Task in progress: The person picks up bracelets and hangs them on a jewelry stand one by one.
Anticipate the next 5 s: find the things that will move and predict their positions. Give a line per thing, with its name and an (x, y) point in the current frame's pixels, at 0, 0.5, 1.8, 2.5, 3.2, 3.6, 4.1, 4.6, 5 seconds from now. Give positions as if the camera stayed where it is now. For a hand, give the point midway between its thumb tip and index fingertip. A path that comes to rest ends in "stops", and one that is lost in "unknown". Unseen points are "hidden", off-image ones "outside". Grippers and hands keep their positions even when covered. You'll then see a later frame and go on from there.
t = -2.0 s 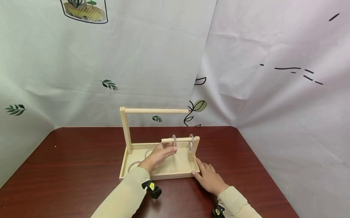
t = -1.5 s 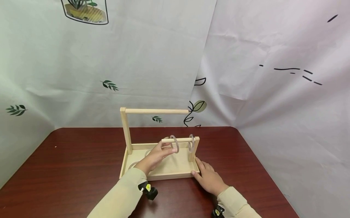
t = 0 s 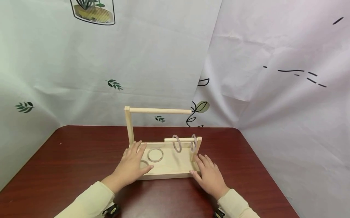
left hand: (146, 156) (136, 159) (126, 164) stops
right hand: (190, 166) (187, 167) (169, 167) (160, 164) (149, 158) (146, 156) stops

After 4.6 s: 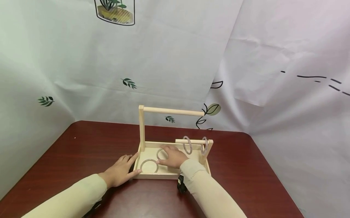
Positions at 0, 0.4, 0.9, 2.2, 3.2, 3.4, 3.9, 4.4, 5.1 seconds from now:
right hand: (155, 156) (156, 156) (158, 157) (162, 160) (163, 159) (162, 159) (161, 158) stops

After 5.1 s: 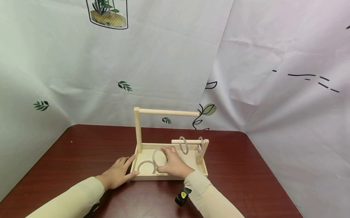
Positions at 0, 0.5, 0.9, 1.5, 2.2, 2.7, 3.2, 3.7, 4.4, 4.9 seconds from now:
translucent pale purple bangle: (160, 159) (160, 158) (161, 156) (167, 145) (176, 134) (184, 130) (192, 124) (196, 122) (197, 118) (194, 118)
right hand: (156, 161) (155, 160) (155, 158) (161, 147) (171, 135) (180, 130) (189, 124) (194, 121) (194, 118) (189, 118)

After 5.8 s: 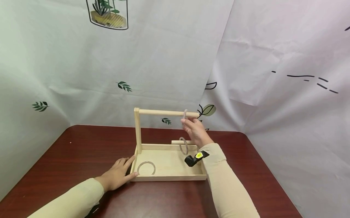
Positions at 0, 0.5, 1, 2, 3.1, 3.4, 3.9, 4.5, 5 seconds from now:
translucent pale purple bangle: (185, 118) (177, 118) (172, 117) (161, 116) (152, 116) stops
right hand: (180, 117) (173, 118) (167, 117) (155, 116) (147, 117) stops

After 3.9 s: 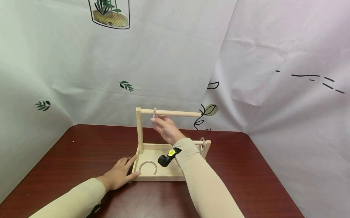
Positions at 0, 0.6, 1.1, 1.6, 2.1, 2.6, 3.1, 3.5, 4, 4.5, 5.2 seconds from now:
right hand: (149, 116) (149, 116) (149, 116) (151, 122) (151, 126) (149, 134) (144, 145) (143, 150) (146, 156) (146, 161) (145, 165)

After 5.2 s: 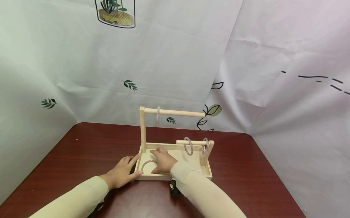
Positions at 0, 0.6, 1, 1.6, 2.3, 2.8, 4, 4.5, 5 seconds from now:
translucent pale purple bangle: (150, 168) (151, 167) (152, 166) (153, 164) (153, 164) (154, 162) (155, 154) stops
right hand: (147, 164) (148, 166) (148, 165) (148, 166) (150, 168) (151, 164) (151, 157) stops

